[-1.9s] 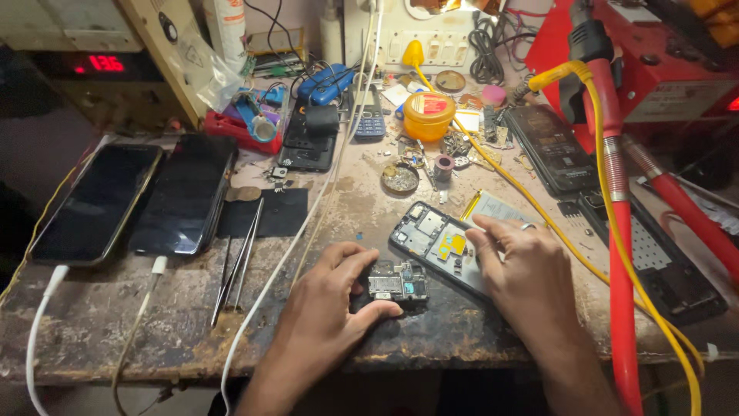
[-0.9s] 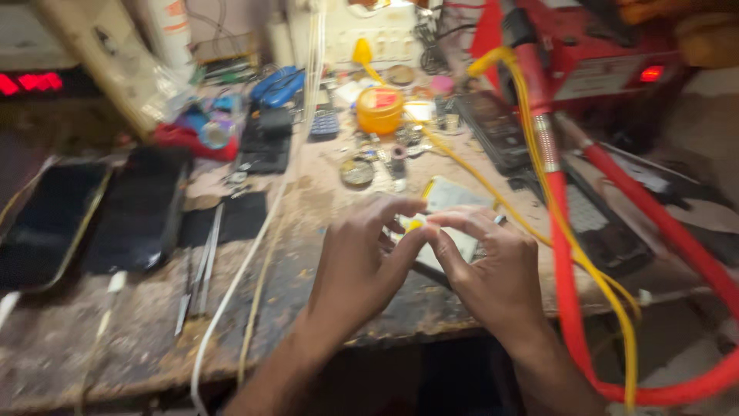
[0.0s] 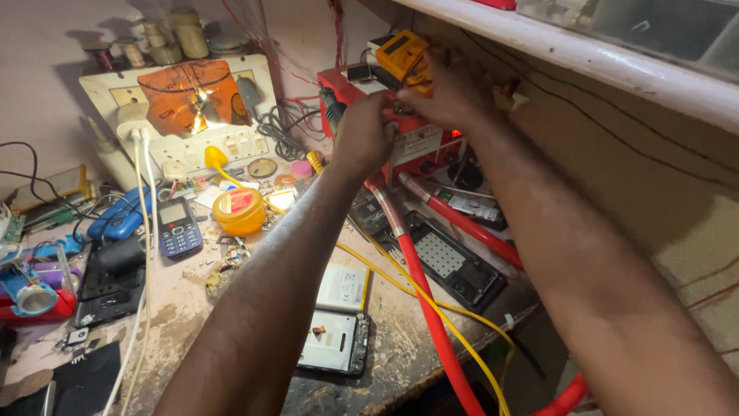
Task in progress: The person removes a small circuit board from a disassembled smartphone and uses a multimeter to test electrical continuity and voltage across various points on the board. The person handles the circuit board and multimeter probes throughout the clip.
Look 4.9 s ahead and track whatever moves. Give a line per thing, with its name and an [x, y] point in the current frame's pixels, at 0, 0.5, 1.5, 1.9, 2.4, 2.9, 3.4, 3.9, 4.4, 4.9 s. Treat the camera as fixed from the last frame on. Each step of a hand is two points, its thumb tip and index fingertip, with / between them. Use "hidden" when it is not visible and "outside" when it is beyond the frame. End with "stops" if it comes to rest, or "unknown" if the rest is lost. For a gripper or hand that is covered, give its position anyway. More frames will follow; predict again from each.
yellow digital multimeter: [409, 60] [428, 22] [102, 211] [224, 252] [349, 375] [208, 281] [146, 269] [222, 242] [216, 245] [227, 218]
red multimeter probe: hidden hidden [461, 221] [424, 365] [403, 349] [386, 337] [461, 240] [301, 254] [293, 258] [310, 252]
black multimeter probe: hidden hidden hidden hidden hidden [377, 329] [446, 211] hidden hidden hidden
left hand: [399, 122]/[395, 99] [422, 37]/[407, 37] [130, 251]/[128, 209] [224, 288]/[253, 238] [322, 402]/[342, 335] [206, 293]/[204, 264] [139, 263]/[140, 244] [209, 233]/[222, 216] [197, 239]/[182, 222] [222, 242]/[210, 240]
right hand: [408, 97]/[433, 55] [435, 71]/[454, 26] [439, 185]/[433, 178] [421, 369]/[376, 284] [416, 380]/[390, 362] [361, 330]/[341, 323] [426, 215]/[427, 187] [249, 266]/[271, 227] [237, 291]/[258, 236] [250, 276]/[259, 224]

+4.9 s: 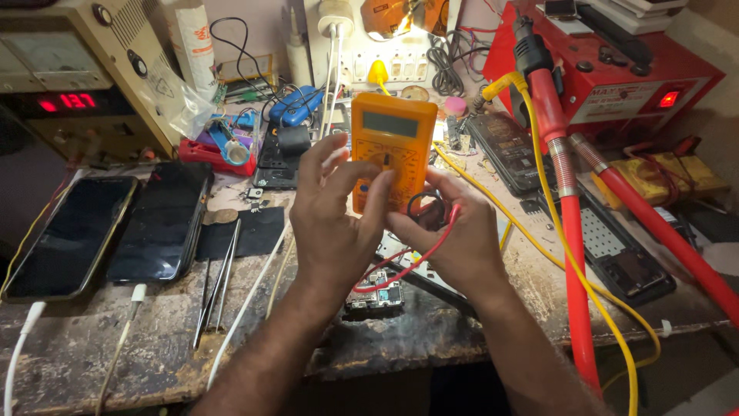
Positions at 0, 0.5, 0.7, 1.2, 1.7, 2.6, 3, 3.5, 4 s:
yellow digital multimeter: [390, 156] [394, 151] [393, 152] [407, 141] [403, 149] [417, 167] [414, 166] [372, 154] [298, 148]
red multimeter probe: [454, 215] [454, 211] [452, 216] [461, 206] [471, 211] [443, 217] [439, 218] [435, 229] [541, 209]
black multimeter probe: hidden hidden hidden hidden hidden hidden hidden [423, 210] [537, 191]
left hand: [387, 177]/[375, 172] [392, 167]/[375, 178] [392, 166]/[375, 177] [406, 157]/[388, 169] [381, 168]/[388, 145] [391, 179]/[400, 157] [390, 180]/[396, 159] [367, 166]/[365, 143] [289, 144]/[298, 133]
right hand: [391, 220]/[407, 171] [389, 220]/[406, 171] [387, 222]/[403, 174] [403, 200]/[413, 167] [418, 184]/[443, 155] [417, 182]/[423, 165] [416, 184]/[417, 165] [399, 203]/[401, 178] [520, 185]/[510, 152]

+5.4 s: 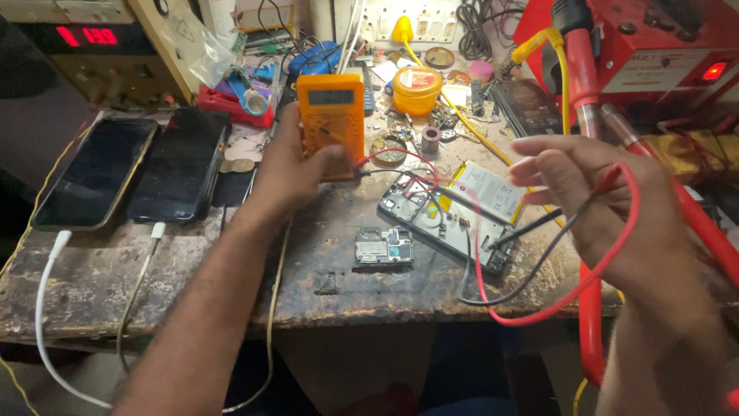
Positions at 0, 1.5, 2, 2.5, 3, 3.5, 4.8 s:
yellow digital multimeter: [331, 127] [323, 122] [324, 114] [322, 119] [322, 119] [322, 119] [351, 110]
red multimeter probe: [608, 181] [522, 198] [492, 182] [474, 190] [472, 199] [488, 211] [389, 115]
black multimeter probe: [583, 208] [510, 210] [501, 216] [455, 217] [359, 208] [485, 205] [386, 109]
left hand: [338, 146]/[325, 111] [336, 148]/[291, 101] [323, 123]/[286, 90] [442, 257]/[437, 224] [346, 228]/[356, 197] [365, 194]/[363, 193] [336, 113]/[337, 83]
right hand: [546, 160]/[528, 149] [508, 207]/[498, 207] [497, 180]/[486, 200] [468, 201]/[463, 184] [465, 193]/[447, 175] [490, 200]/[467, 201] [367, 123]/[375, 104]

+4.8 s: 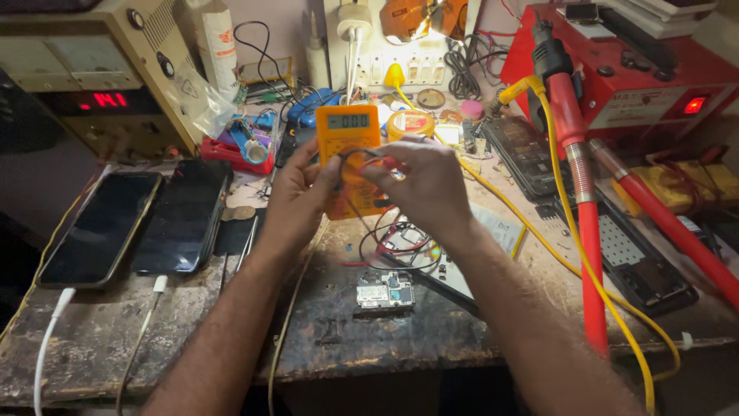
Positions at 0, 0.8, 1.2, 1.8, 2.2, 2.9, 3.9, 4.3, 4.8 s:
red multimeter probe: [387, 164] [370, 192] [368, 187] [392, 176] [389, 178] [390, 177] [396, 170] [399, 164] [394, 170]
black multimeter probe: [383, 158] [347, 171] [353, 174] [378, 163] [379, 167] [382, 165] [385, 156] [390, 154] [384, 156]
left hand: [336, 163]/[337, 135] [335, 160]/[344, 135] [332, 156]/[338, 144] [333, 157]/[341, 137] [337, 162]/[332, 133] [341, 162]/[350, 148] [348, 170]/[353, 148] stops
right hand: [366, 172]/[373, 154] [370, 192]/[350, 163] [363, 188]/[348, 159] [363, 171]/[377, 122] [362, 171]/[375, 118] [363, 166]/[375, 123] [367, 160]/[376, 135] [367, 157]/[378, 149] [366, 158]/[369, 139]

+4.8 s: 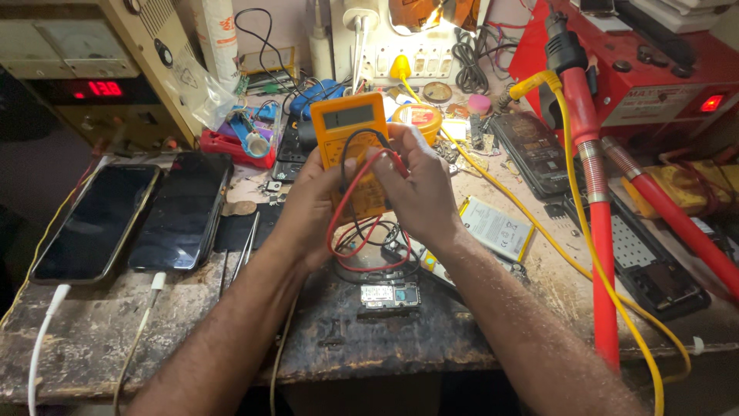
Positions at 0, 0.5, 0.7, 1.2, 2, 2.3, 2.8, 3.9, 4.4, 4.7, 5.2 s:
yellow digital multimeter: [356, 156] [365, 158] [368, 159] [365, 160] [376, 164] [372, 166] [361, 167] [305, 146] [345, 177] [340, 168] [336, 165]
red multimeter probe: [400, 165] [409, 153] [412, 148] [404, 167] [404, 166] [416, 158] [401, 172] [471, 136] [392, 168] [380, 157] [431, 108]
black multimeter probe: [389, 150] [401, 141] [404, 138] [395, 159] [393, 157] [407, 157] [391, 164] [466, 149] [382, 163] [370, 153] hidden
round orange flux tub: [418, 121] [418, 121] [418, 121] [418, 121] [418, 121] [418, 121] [418, 121] [418, 121] [418, 121] [418, 121] [394, 132]
left hand: [354, 158]/[363, 141] [367, 161]/[375, 140] [359, 156]/[378, 141] [358, 163]/[372, 147] [369, 168]/[382, 156] [356, 159]/[382, 158] [356, 165]/[369, 158] [311, 151]/[312, 134] [327, 170]/[344, 164] [305, 151]/[297, 134] [325, 180]/[323, 150]
right hand: [372, 152]/[374, 133] [373, 149]/[382, 143] [380, 138]/[390, 120] [371, 161]/[386, 157] [377, 173]/[384, 160] [385, 167]/[389, 173] [375, 174]/[380, 179] [448, 123]/[426, 124] [364, 173]/[357, 170] [353, 160]/[349, 158] [402, 115]/[423, 106]

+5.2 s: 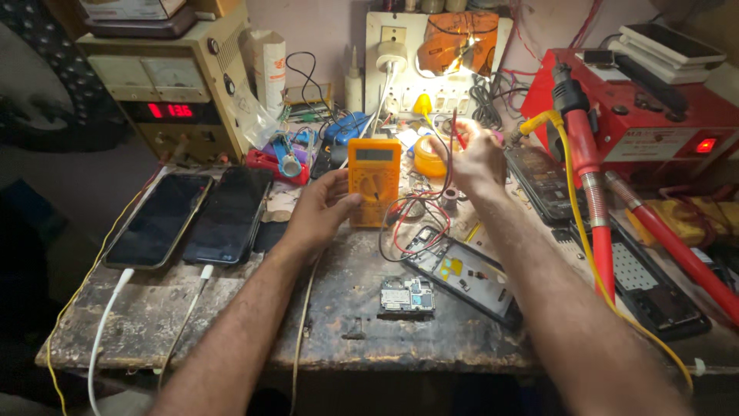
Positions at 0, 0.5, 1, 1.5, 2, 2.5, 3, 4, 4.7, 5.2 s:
yellow digital multimeter: [374, 184] [375, 185] [376, 186] [383, 189] [380, 187] [378, 204] [372, 205] stops
red multimeter probe: [461, 139] [448, 142] [444, 159] [448, 146] [565, 222] [506, 316] [499, 312] [522, 246] [415, 314] [415, 351]
black multimeter probe: hidden hidden hidden [430, 157] [547, 208] [500, 284] [488, 277] [349, 278] [444, 293] [501, 320]
round orange flux tub: [432, 156] [431, 151] [412, 169] hidden hidden hidden hidden hidden hidden hidden
left hand: [363, 197]/[362, 170] [363, 197]/[362, 175] [364, 202]/[363, 179] [375, 211]/[363, 182] [383, 211]/[348, 170] [389, 231]/[341, 163] [428, 318]/[418, 309] [360, 285]/[357, 264] [422, 306]/[427, 310] [422, 353]/[419, 316]
right hand: [434, 143]/[453, 136] [418, 167]/[444, 144] [409, 204]/[390, 151] [432, 167]/[418, 145] [525, 227]/[511, 221] [489, 309]/[480, 274] [487, 304]/[482, 271] [502, 252]/[498, 225] [446, 308]/[450, 292] [525, 283]/[498, 283]

